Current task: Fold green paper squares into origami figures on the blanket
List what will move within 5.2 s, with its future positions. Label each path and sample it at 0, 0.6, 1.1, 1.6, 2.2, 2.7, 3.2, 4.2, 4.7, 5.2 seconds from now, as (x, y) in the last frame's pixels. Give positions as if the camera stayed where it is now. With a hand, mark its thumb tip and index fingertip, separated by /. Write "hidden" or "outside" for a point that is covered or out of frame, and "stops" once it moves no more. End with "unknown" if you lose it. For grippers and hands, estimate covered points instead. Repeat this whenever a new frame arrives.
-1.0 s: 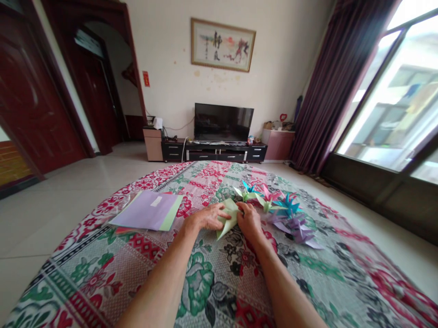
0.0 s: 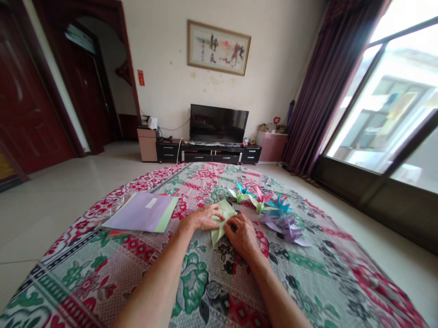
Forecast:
left hand: (216, 228)/(223, 222) (216, 227)/(224, 216) (216, 226)/(223, 216) (221, 222)/(224, 215) stops
right hand: (227, 225)/(226, 224) (226, 228)/(225, 220) (226, 228)/(225, 220) (225, 227)/(226, 220) (223, 222)/(223, 218) (223, 222)/(222, 218) (223, 230)/(218, 230) (224, 231)/(215, 230) (222, 229)/(218, 233) (219, 233)/(215, 232)

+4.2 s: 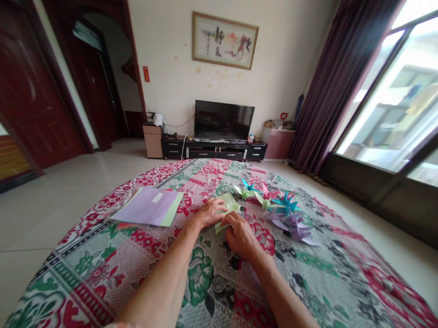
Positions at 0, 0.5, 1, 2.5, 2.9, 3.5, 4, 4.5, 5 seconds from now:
light green folded origami paper: (227, 210) (226, 211) (226, 210) (217, 203) (217, 203) (217, 202) (218, 203) (219, 205) (215, 202)
left hand: (225, 215)/(227, 213) (226, 217)/(228, 212) (226, 215)/(228, 212) (219, 206)/(220, 204) (218, 207)/(220, 203) (219, 207)/(220, 202) (219, 207)/(220, 198) (217, 208)/(217, 190) (206, 202)/(208, 183)
right hand: (229, 227)/(220, 225) (227, 225)/(223, 229) (224, 228)/(221, 228) (227, 228)/(219, 219) (226, 229)/(217, 219) (222, 232)/(215, 220) (228, 221)/(224, 225) (226, 212)/(225, 214) (222, 210)/(221, 205)

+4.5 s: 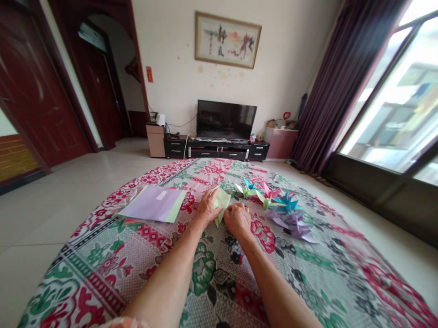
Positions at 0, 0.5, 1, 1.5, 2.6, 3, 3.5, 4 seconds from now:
light green folded origami paper: (221, 203) (217, 200) (219, 192) (220, 189) (203, 184) stops
left hand: (219, 206)/(219, 188) (208, 200)/(210, 181) (211, 193)/(205, 182) (225, 196)/(226, 192) (213, 184)/(213, 185) (212, 184)/(210, 183) stops
right hand: (228, 210)/(227, 212) (224, 208)/(223, 203) (218, 203)/(219, 197) (223, 201)/(225, 194) (226, 199)/(227, 199) (227, 201)/(228, 197) (222, 201)/(219, 202) (219, 204)/(217, 206)

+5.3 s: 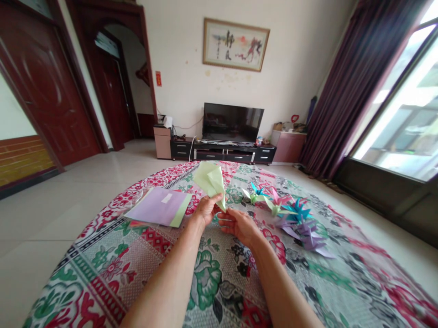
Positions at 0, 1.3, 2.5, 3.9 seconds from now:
left hand: (225, 195)/(224, 195) (228, 199)/(228, 194) (233, 203)/(232, 195) (233, 202)/(232, 193)
right hand: (226, 208)/(223, 211) (225, 207)/(226, 206) (234, 208)/(233, 207) (229, 207)/(229, 211)

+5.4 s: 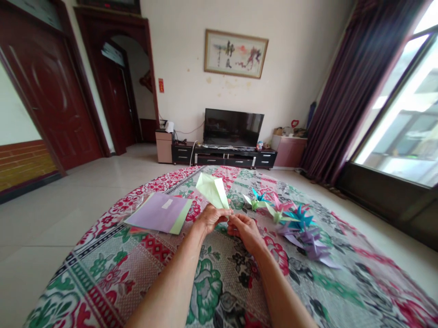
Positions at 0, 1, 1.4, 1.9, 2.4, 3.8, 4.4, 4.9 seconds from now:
light green folded origami paper: (214, 191) (217, 195) (224, 210) (220, 216) stops
left hand: (234, 211)/(232, 203) (227, 201)/(224, 197) (231, 217)/(229, 211) (216, 209)/(213, 203) (217, 214)/(220, 215) stops
right hand: (230, 215)/(229, 221) (227, 218)/(227, 227) (235, 218)/(235, 223) (232, 223)/(229, 221) (221, 227)/(218, 219) (220, 227)/(217, 221) (220, 229)/(218, 227) (216, 235)/(216, 233)

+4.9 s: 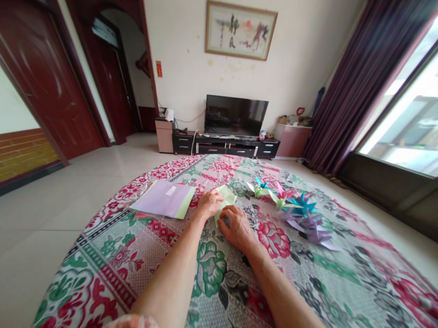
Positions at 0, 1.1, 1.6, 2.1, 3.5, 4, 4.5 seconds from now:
left hand: (217, 201)/(224, 201) (217, 209)/(223, 199) (222, 216)/(223, 197) (223, 217)/(225, 203) (221, 216)/(224, 195) (210, 205)/(219, 191) (209, 197)/(214, 191)
right hand: (220, 220)/(219, 219) (220, 220)/(221, 213) (225, 218)/(222, 208) (230, 211)/(226, 203) (234, 200)/(231, 195) (242, 208)/(236, 205) (247, 205)/(240, 209)

